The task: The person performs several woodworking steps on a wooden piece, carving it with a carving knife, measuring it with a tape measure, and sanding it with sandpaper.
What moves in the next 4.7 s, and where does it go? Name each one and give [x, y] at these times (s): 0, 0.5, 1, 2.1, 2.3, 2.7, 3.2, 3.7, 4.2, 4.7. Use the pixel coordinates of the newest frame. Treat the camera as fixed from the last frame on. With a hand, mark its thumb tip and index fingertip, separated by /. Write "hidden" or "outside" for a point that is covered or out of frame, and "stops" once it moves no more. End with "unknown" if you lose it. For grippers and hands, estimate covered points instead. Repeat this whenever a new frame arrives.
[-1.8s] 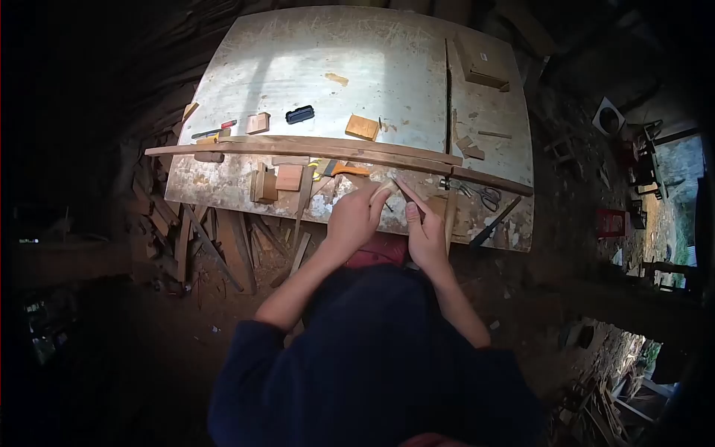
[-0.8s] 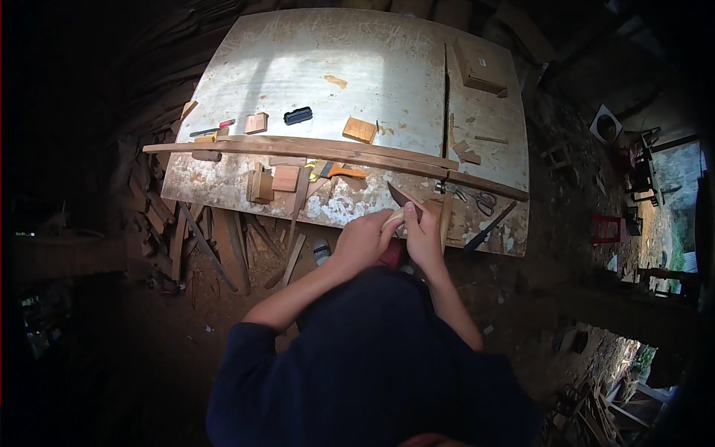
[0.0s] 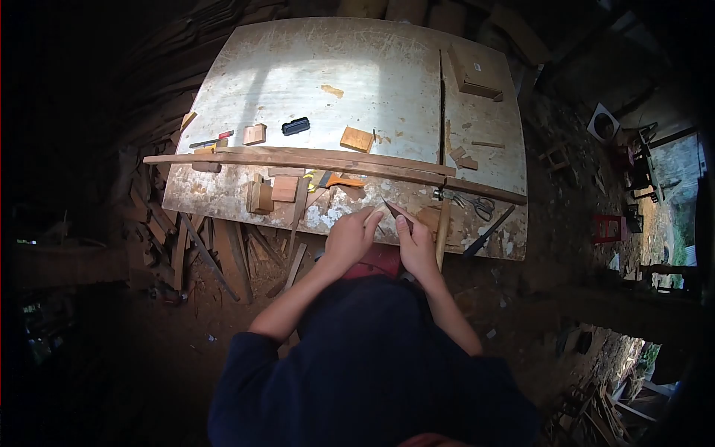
small pale wooden strip: [377, 213] [381, 220] [392, 229] [385, 227] [383, 222] [378, 218] [390, 226] [397, 237] [393, 232] [383, 214]
left hand: [383, 220]/[380, 216] [385, 220]/[381, 218] [392, 227]/[387, 221] [385, 227]/[380, 226] [384, 224]/[379, 224] [380, 221]/[377, 219] [393, 228]/[388, 225] [399, 235]/[395, 230] [394, 231]/[390, 226] [386, 220]/[381, 217]

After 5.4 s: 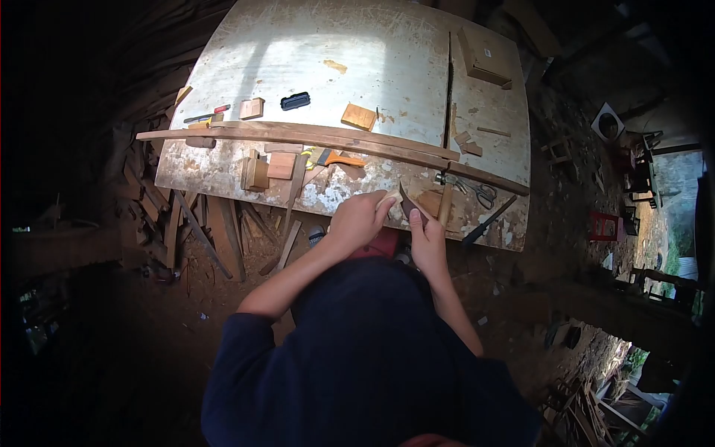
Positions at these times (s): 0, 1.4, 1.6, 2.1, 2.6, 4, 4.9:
small pale wooden strip: [389, 199] [380, 197] [361, 194] [353, 198] [365, 223] [368, 230] [375, 226]
green-backed sandpaper: [408, 203] [410, 198] [398, 204] [383, 210] [364, 217] [391, 204] [367, 235]
left hand: [393, 202]/[386, 200] [357, 193]/[363, 177] [335, 188]/[355, 167] [331, 174]/[357, 175] [339, 178]/[387, 199] [345, 189]/[387, 219] [356, 185]/[393, 213]
right hand: [415, 205]/[409, 196] [418, 201]/[408, 194] [398, 203]/[386, 197] [381, 233]/[374, 209] [375, 247]/[359, 227] [393, 235]/[381, 219] [390, 245]/[375, 230]

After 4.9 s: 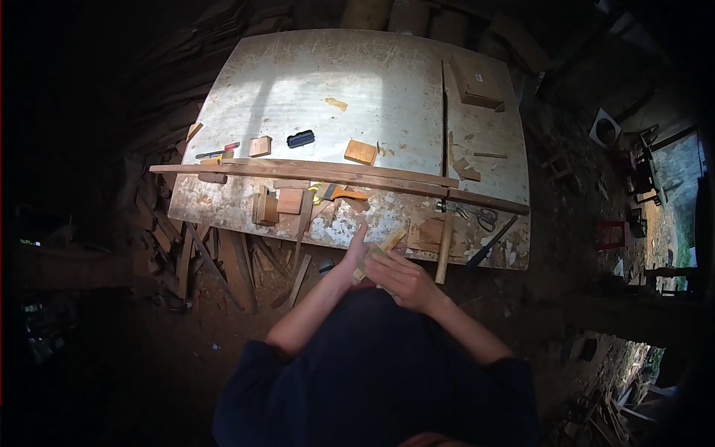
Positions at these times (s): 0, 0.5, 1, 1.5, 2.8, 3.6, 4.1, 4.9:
small pale wooden strip: [379, 254] [379, 250] [379, 256] [380, 257] [377, 255] [376, 254] [361, 251] [355, 236]
green-backed sandpaper: [370, 261] [361, 266] [374, 255] [376, 255] [362, 267] [373, 256] [412, 236] [374, 228]
left hand: [359, 217]/[394, 241] [359, 214]/[398, 244] [358, 219]/[395, 244] [363, 218]/[400, 245] [363, 216]/[403, 239] [360, 215]/[401, 243] [359, 222]/[378, 241] [352, 245]/[350, 234]
right hand: [391, 270]/[377, 256] [385, 279]/[370, 268] [388, 275]/[375, 259] [390, 279]/[375, 266] [381, 273]/[371, 259] [388, 268]/[378, 256] [413, 229]/[411, 227] [437, 258]/[446, 258]

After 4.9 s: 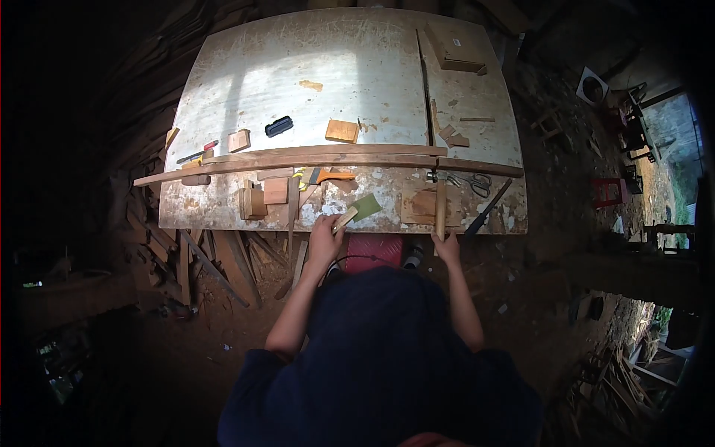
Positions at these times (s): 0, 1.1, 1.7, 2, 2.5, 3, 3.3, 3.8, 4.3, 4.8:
small pale wooden strip: [345, 218] [350, 199] stops
left hand: [343, 228]/[339, 217] [335, 229]/[330, 232] [350, 256]/[344, 252] [354, 256]/[349, 250] [351, 263]/[345, 259] [351, 264]/[345, 259] [350, 265]/[344, 260] [348, 265]/[343, 260] [348, 271]/[343, 266] [359, 264]/[355, 258]
right hand: [434, 230]/[443, 229] [426, 260]/[422, 253] [413, 267]/[412, 264] [396, 253]/[398, 249] [391, 264]/[394, 262] [359, 253]/[358, 250] [395, 263]/[397, 262] [397, 254]/[400, 255] [386, 262]/[389, 264] [384, 269]/[387, 270]

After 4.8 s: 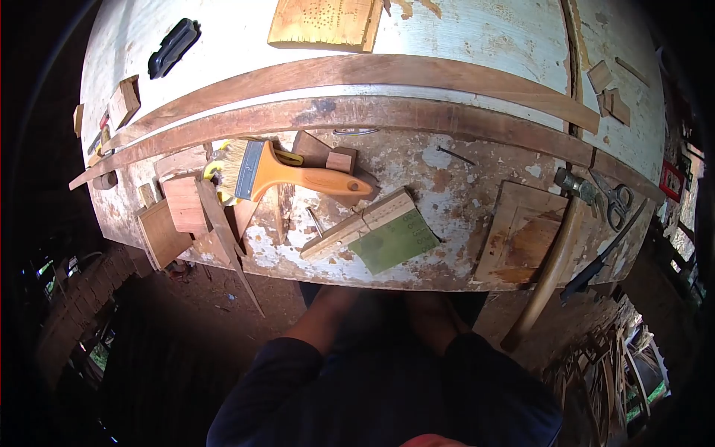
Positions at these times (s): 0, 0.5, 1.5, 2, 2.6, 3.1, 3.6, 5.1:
left hand: [378, 260]/[372, 245] [401, 240]/[398, 223] [371, 268]/[368, 252] [364, 290]/[365, 285] [306, 301]/[302, 290] [252, 201]/[227, 178] [245, 190]/[225, 156] [240, 195]/[199, 164]
right hand: [416, 266]/[420, 264] [407, 255]/[411, 253] [405, 180]/[399, 174] [450, 245]/[445, 236] [538, 319]/[531, 287] [520, 311]/[504, 285] [508, 310]/[487, 292] [539, 290]/[558, 286]

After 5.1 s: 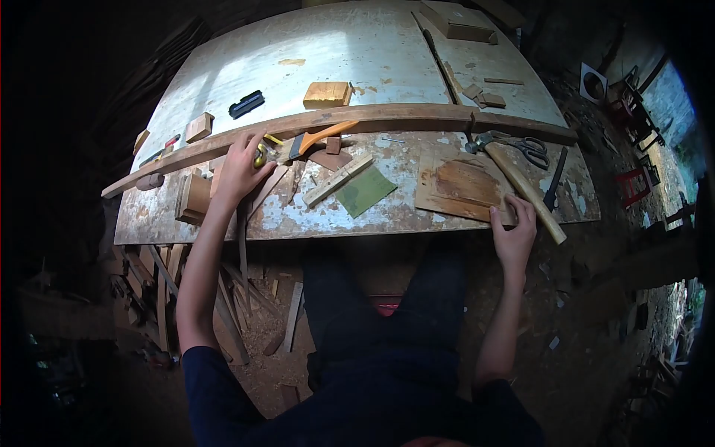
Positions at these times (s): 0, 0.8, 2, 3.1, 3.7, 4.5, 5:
yellow tape measure: [264, 152] [275, 152] [273, 153] [282, 145] [262, 131] [381, 298] [375, 303]
flat stained wooden board: [464, 188] [446, 177] [446, 174] [404, 193] stops
left hand: [272, 163]/[263, 131] [269, 156]/[268, 143] [221, 77]/[207, 72] [291, 163]/[279, 144] [262, 132]/[254, 112] [383, 290]/[380, 262] [373, 297]/[380, 300]
right hand: [495, 210]/[507, 198] [460, 222]/[470, 199] [461, 221]/[469, 200] [438, 228]/[434, 217] [438, 228]/[439, 211] [388, 289]/[391, 279] [377, 287]/[387, 296]

